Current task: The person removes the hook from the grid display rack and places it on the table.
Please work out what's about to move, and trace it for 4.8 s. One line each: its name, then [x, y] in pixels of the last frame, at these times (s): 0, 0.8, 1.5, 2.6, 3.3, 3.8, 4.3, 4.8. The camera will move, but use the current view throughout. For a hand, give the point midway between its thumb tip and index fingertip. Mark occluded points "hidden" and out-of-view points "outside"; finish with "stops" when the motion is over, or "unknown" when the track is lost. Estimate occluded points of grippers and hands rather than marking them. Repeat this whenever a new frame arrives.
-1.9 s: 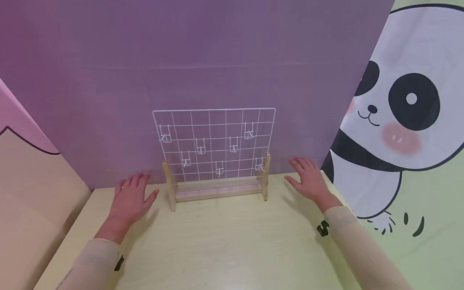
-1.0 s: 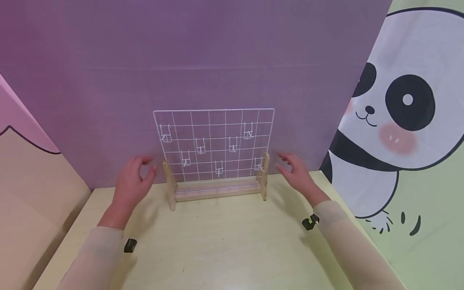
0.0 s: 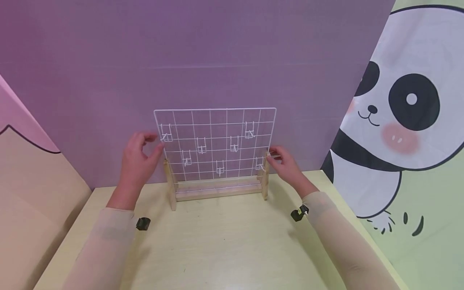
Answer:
white wire hook: [167, 136] [166, 135] [167, 134] [151, 154] [160, 168] [169, 176] [177, 181] [184, 190]
left hand: [156, 141] [160, 138] [161, 136] [143, 157] [153, 172] [160, 180] [170, 187] [177, 194]

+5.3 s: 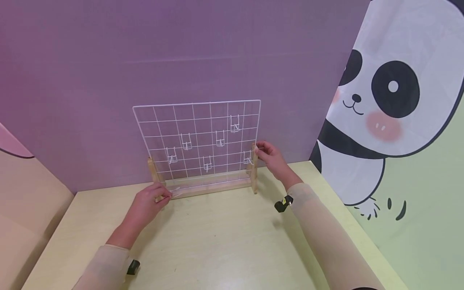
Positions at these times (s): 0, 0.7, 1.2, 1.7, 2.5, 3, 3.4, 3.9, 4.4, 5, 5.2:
white wire hook: [174, 193] [176, 197] [175, 199] stops
left hand: [166, 197] [168, 201] [167, 203] [168, 205] [170, 210] [170, 210] [170, 211] [170, 208] [167, 193] [163, 172] [163, 169]

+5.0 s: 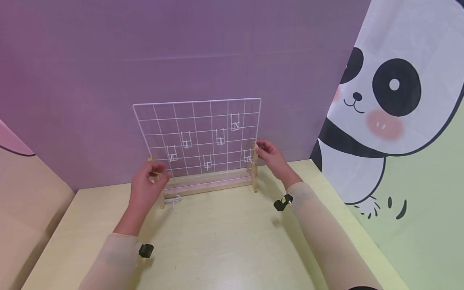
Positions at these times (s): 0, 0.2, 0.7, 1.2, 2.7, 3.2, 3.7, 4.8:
white wire hook: [173, 155] [173, 155] [173, 155] [172, 156] [168, 148] [167, 149] [171, 155] [178, 164]
left hand: [164, 170] [163, 167] [166, 163] [166, 163] [157, 148] [157, 151] [161, 157] [169, 166]

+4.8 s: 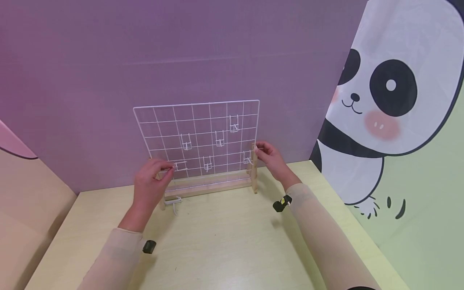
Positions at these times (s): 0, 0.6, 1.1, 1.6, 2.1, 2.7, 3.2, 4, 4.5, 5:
white wire hook: [178, 166] [182, 172] [186, 177] [188, 182] [190, 186] [192, 191] [193, 196] stops
left hand: [169, 167] [172, 172] [177, 178] [179, 182] [181, 187] [184, 194] [184, 198] [183, 199] [186, 202] [186, 205]

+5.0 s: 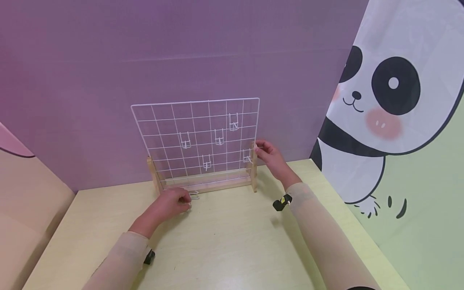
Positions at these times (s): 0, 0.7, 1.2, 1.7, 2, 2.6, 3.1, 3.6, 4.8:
left hand: [186, 203] [186, 205] [185, 203] [182, 181] [179, 163] [181, 151] [183, 149] [180, 147] [177, 148]

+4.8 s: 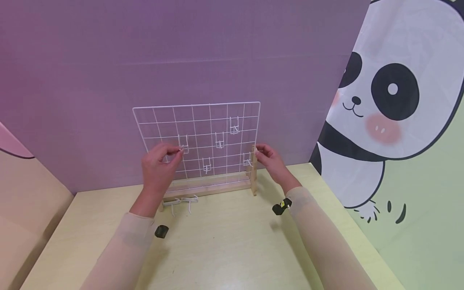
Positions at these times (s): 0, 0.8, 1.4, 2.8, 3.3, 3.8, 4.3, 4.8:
white wire hook: [183, 147] [182, 160] [182, 164] [192, 180] [198, 185] [206, 188] [208, 192] [210, 194]
left hand: [177, 151] [175, 162] [176, 166] [182, 183] [189, 186] [196, 189] [199, 193] [201, 195]

